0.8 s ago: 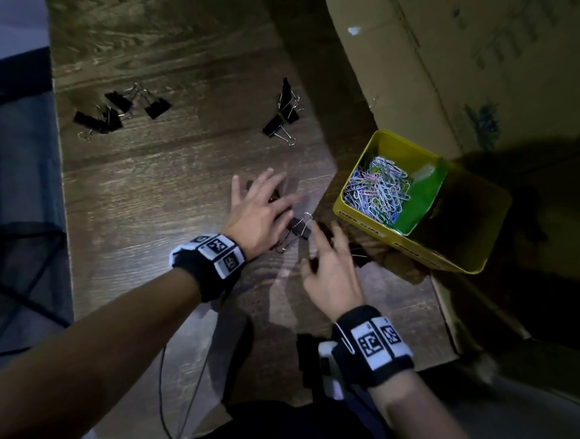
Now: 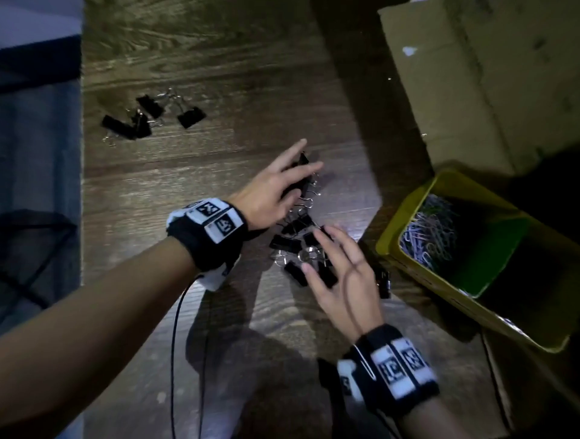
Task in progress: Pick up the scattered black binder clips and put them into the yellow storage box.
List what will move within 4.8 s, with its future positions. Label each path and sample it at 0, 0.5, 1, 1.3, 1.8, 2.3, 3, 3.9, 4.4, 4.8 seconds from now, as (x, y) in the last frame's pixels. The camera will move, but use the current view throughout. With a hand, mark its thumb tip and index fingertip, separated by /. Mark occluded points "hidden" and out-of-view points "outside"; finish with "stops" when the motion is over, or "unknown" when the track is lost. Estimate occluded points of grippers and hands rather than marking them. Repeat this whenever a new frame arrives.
bunch of black binder clips: (148, 119) (176, 107) (315, 145) (313, 188) (312, 279) (269, 274) (306, 275) (395, 196) (475, 254) (474, 264)
black binder clip: hidden hidden hidden hidden hidden (362, 323) (395, 314) outside hidden hidden
black binder clip: hidden hidden hidden hidden (300, 354) (300, 382) stops
left hand: (295, 187)/(318, 160) (197, 113)/(173, 88) (327, 152)/(327, 132) (315, 193)/(323, 180) (312, 297)/(313, 272) (290, 288)/(285, 260) (317, 305)/(331, 273) (474, 224)/(484, 200) outside (392, 284)/(399, 283)
right hand: (306, 262)/(316, 228) (281, 293)/(317, 235) (284, 276)/(325, 198) (291, 278)/(332, 210) (312, 360)/(329, 281) (340, 338)/(339, 294) (373, 308)/(376, 298) outside/(573, 280) (579, 270)/(566, 240) (451, 313)/(443, 300)

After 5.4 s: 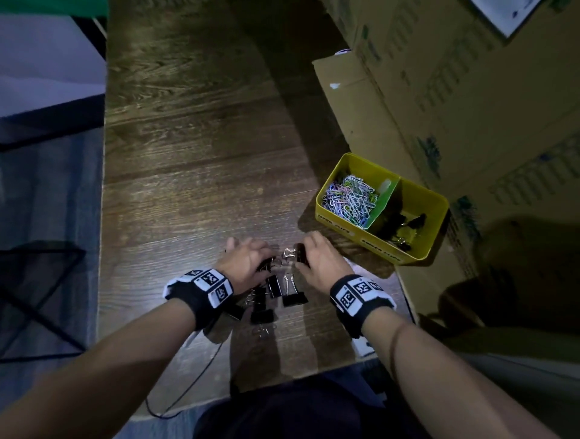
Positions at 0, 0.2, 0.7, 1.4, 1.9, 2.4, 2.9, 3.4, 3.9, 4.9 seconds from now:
black binder clip: (294, 300) (294, 300) (293, 299) (329, 241) (433, 208) hidden hidden hidden hidden hidden
black binder clip: (299, 253) (299, 256) (306, 285) hidden hidden hidden hidden hidden hidden hidden
black binder clip: (266, 264) (265, 234) (237, 272) (261, 240) hidden hidden hidden hidden hidden hidden
black binder clip: (234, 311) (234, 311) (234, 311) (234, 311) (234, 311) (234, 311) (234, 311) (234, 311) (234, 295) hidden
black binder clip: (274, 286) (274, 286) (274, 286) (274, 286) (274, 286) (274, 286) (271, 287) (244, 266) (243, 265) (402, 216)
black binder clip: (259, 299) (259, 299) (259, 299) (259, 299) (259, 299) (259, 299) (259, 299) (284, 252) hidden hidden
black binder clip: hidden hidden hidden hidden (234, 244) (236, 242) (238, 240) (203, 252) hidden hidden
left hand: (270, 270)/(281, 248) (268, 234)/(272, 212) (244, 282)/(249, 264) (257, 234)/(261, 229) (424, 216)/(419, 215) (398, 207)/(402, 192) (236, 268)/(250, 240) (219, 264)/(222, 248) (240, 304)/(240, 285) (367, 212)/(373, 199)
right hand: (297, 260)/(301, 238) (312, 240)/(313, 226) (286, 306)/(297, 288) (332, 248)/(328, 256) (432, 208)/(422, 229) (402, 191)/(413, 184) (276, 293)/(248, 268) (275, 259)/(271, 252) (248, 275)/(240, 250) (403, 202)/(399, 200)

